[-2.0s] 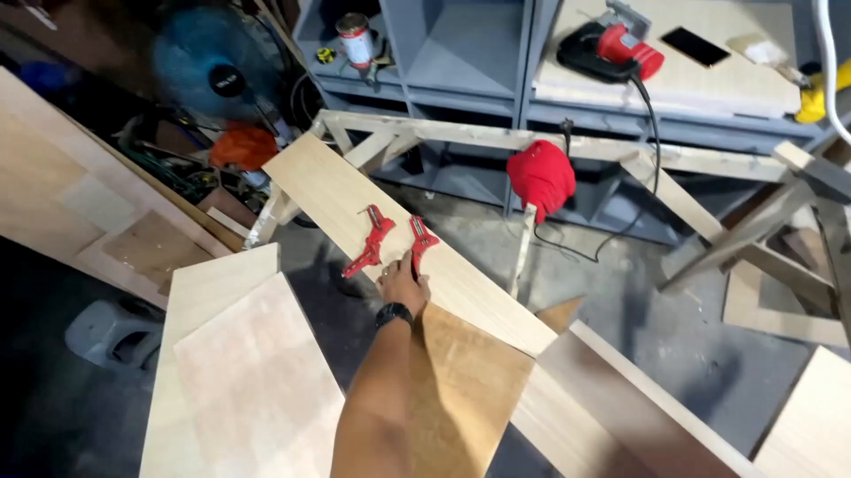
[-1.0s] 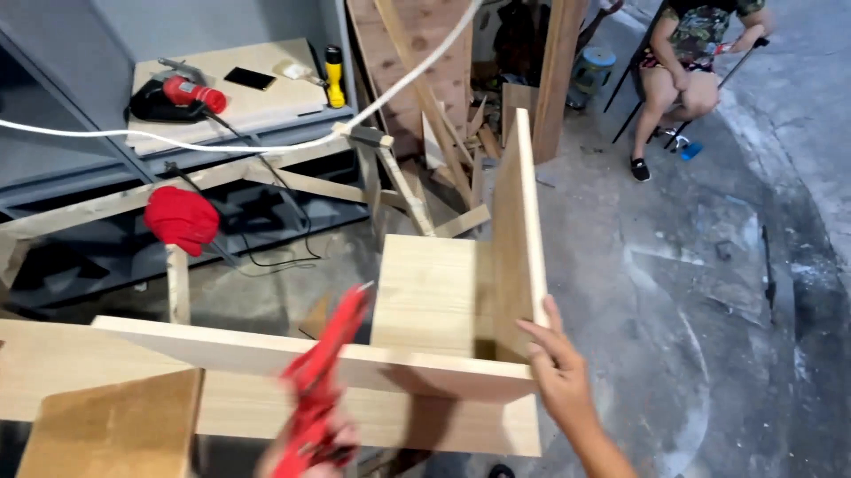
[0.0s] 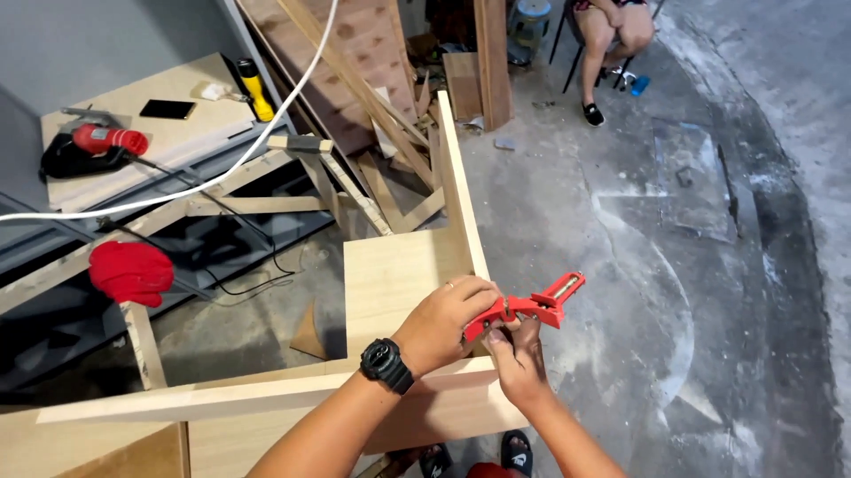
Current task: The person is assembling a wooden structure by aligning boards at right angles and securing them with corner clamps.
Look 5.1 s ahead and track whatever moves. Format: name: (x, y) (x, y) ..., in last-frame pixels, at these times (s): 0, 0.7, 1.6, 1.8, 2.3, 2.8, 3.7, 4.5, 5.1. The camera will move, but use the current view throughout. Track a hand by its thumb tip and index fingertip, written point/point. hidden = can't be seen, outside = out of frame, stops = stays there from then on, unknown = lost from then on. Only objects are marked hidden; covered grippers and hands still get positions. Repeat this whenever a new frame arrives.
red corner clamp: (521, 305) (522, 301) (529, 349) (535, 353) (537, 350) (562, 330) (485, 278) stops
long pale wooden board: (266, 398) (266, 398) (291, 392) (290, 393) (276, 396) (269, 399) (252, 392) stops
shorter pale wooden board: (457, 212) (458, 207) (450, 202) (454, 204) (459, 206) (470, 199) (487, 187) (488, 185) (494, 184)
left hand: (480, 324)/(500, 304) (502, 333)/(502, 299) (518, 372)/(507, 295) (510, 381)/(507, 296) (503, 371)/(505, 298) (522, 370)/(513, 302) (519, 342)/(495, 296) stops
right hand: (496, 330)/(493, 329) (525, 304)/(516, 283) (507, 345)/(504, 341) (511, 352)/(512, 340) (509, 360)/(514, 345) (539, 346)/(530, 328) (504, 304)/(490, 280) (505, 306)/(494, 279) (510, 307)/(497, 283)

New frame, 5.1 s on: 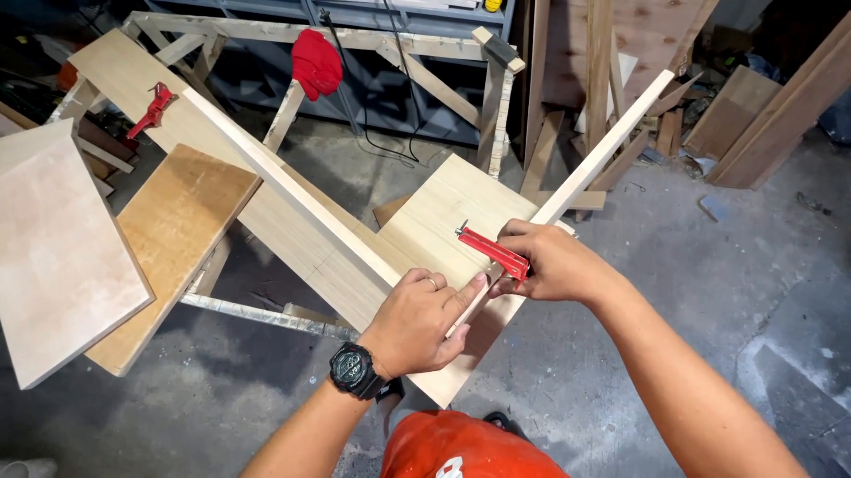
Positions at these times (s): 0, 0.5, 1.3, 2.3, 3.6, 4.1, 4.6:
red corner clamp: (497, 256) (499, 255) (501, 253) (523, 230) (452, 271) (464, 297) (459, 305)
shorter pale wooden board: (580, 179) (575, 179) (575, 180) (567, 180) (561, 166) (557, 177) (551, 185)
left hand: (465, 328)/(484, 275) (474, 325)/(468, 283) (477, 319)/(450, 318) (470, 320)/(446, 320) (459, 316)/(441, 315) (448, 316)/(445, 316) (446, 324)/(449, 321)
right hand: (489, 296)/(499, 269) (493, 299)/(501, 273) (494, 302)/(501, 271) (531, 250)/(503, 220) (452, 250)/(446, 197) (483, 297)/(473, 250) (477, 315)/(487, 275)

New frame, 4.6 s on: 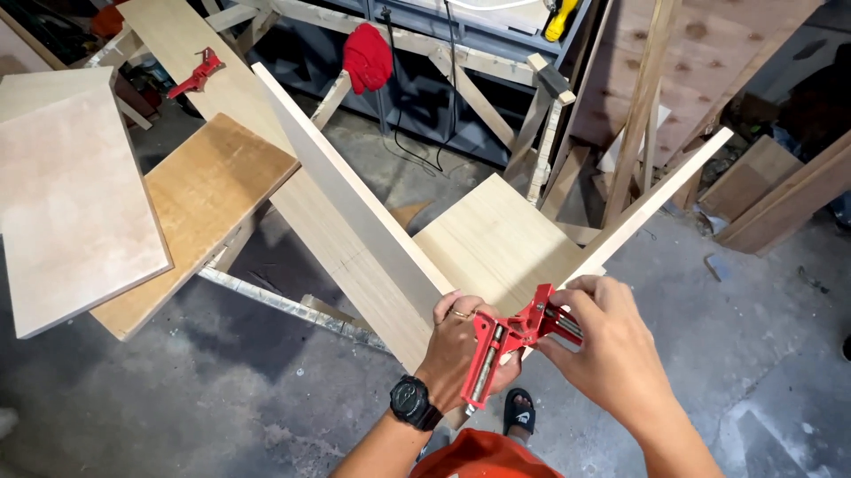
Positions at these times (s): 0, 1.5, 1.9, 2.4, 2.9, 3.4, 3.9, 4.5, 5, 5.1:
red corner clamp: (519, 331) (502, 323) (495, 329) (495, 324) (504, 328) (507, 329) stops
shorter pale wooden board: (628, 226) (633, 216) (631, 217) (633, 212) (642, 218) (646, 216) stops
left hand: (505, 348)/(507, 345) (511, 369)/(447, 285) (509, 375)/(437, 289) (509, 400)/(488, 389) (518, 361)/(492, 311) (518, 361)/(485, 294) (515, 361)/(483, 308) (520, 357)/(486, 318) (531, 351)/(488, 323) (533, 350)/(488, 322)
right hand: (536, 344)/(553, 305) (528, 343)/(531, 311) (523, 349)/(522, 319) (522, 351)/(515, 313) (523, 349)/(516, 317) (521, 348)/(507, 318) (524, 350)/(507, 318) (549, 323)/(520, 301) (546, 323)/(541, 309) (549, 323)/(532, 304)

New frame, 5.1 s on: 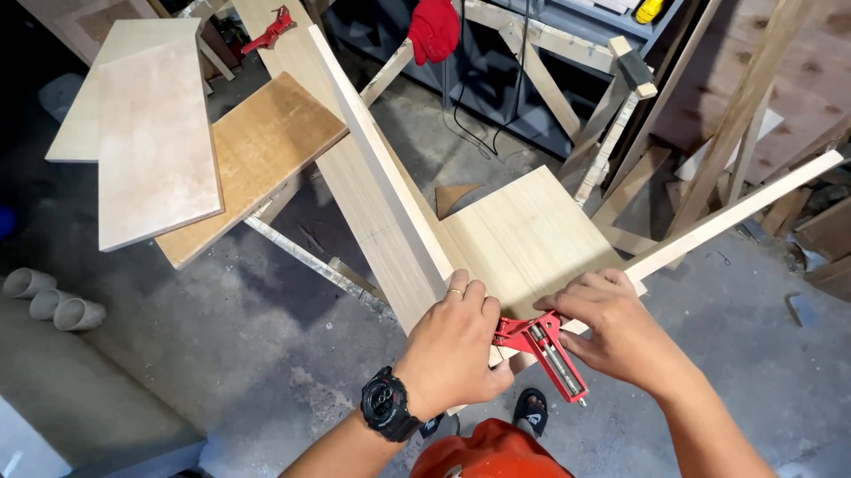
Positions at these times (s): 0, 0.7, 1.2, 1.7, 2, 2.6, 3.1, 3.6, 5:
left hand: (526, 360)/(487, 321) (512, 363)/(488, 325) (518, 361)/(486, 326) (515, 363)/(487, 326) (513, 363)/(486, 327) (516, 363)/(487, 326) (519, 362)/(487, 328) (514, 364)/(499, 322) (520, 359)/(508, 332)
right hand: (556, 335)/(540, 312) (553, 332)/(541, 320) (552, 335)/(541, 321) (554, 337)/(544, 323) (549, 337)/(542, 323) (543, 337)/(527, 328) (546, 338)/(529, 327) (572, 336)/(538, 324) (582, 322)/(570, 307)

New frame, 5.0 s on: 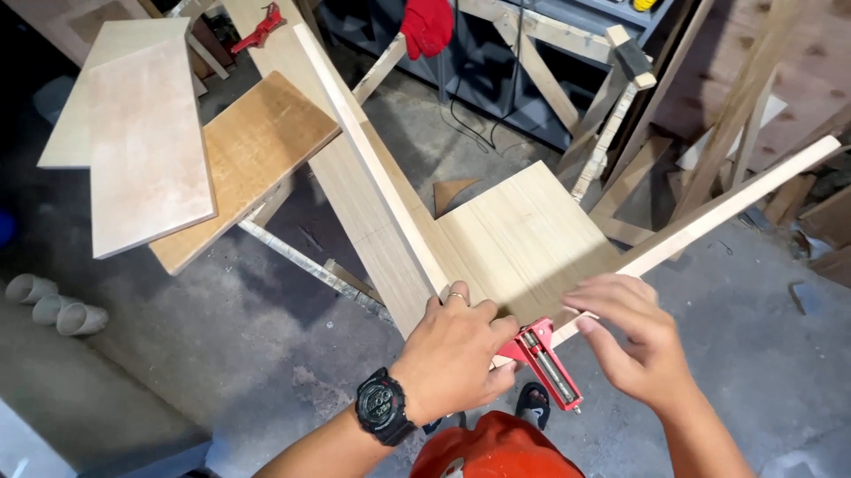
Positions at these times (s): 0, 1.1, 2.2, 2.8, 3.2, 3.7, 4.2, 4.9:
red corner clamp: (513, 345) (514, 346) (509, 345) (480, 336) stops
shorter pale wooden board: (689, 230) (680, 237) (679, 240) (653, 247) (661, 246) (665, 246) (664, 253) (663, 253)
left hand: (513, 365)/(501, 337) (507, 365)/(499, 336) (515, 370)/(501, 314) (502, 398)/(463, 366) (487, 370)/(491, 366) (487, 371)/(485, 378) (491, 368)/(484, 375) (489, 370)/(481, 384)
right hand: (575, 327)/(562, 312) (575, 424)/(558, 407) (534, 342)/(508, 314) (512, 360)/(478, 327) (509, 361)/(484, 326) (510, 361)/(486, 331) stops

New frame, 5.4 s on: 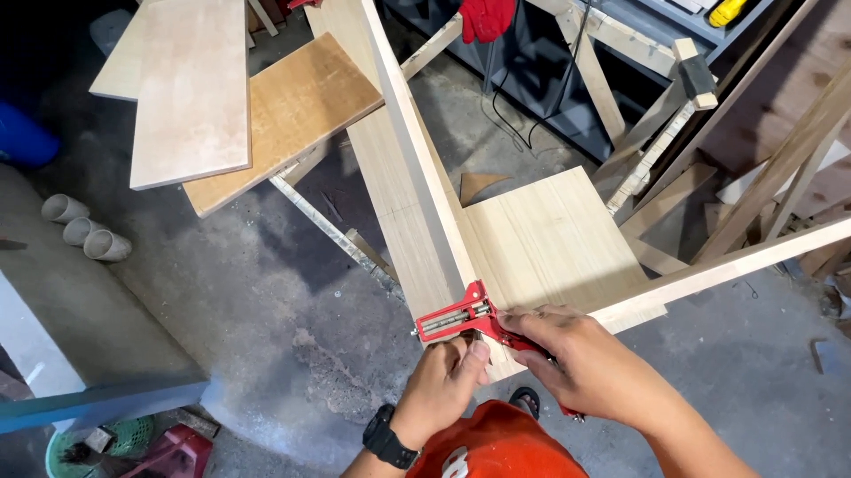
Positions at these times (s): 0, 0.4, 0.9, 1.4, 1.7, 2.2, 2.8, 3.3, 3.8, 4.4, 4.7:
left hand: (480, 340)/(484, 382) (490, 319)/(490, 354) (492, 316)/(487, 337) (488, 319)/(492, 336) (462, 363)/(472, 370) (415, 315)/(419, 345) (413, 345)/(413, 342) (412, 327)/(412, 316) (417, 318)/(425, 329) (412, 328)/(418, 325) (421, 339)/(411, 314)
right hand: (517, 356)/(498, 329) (518, 356)/(491, 325) (488, 296)/(468, 286) (504, 338)/(470, 299) stops

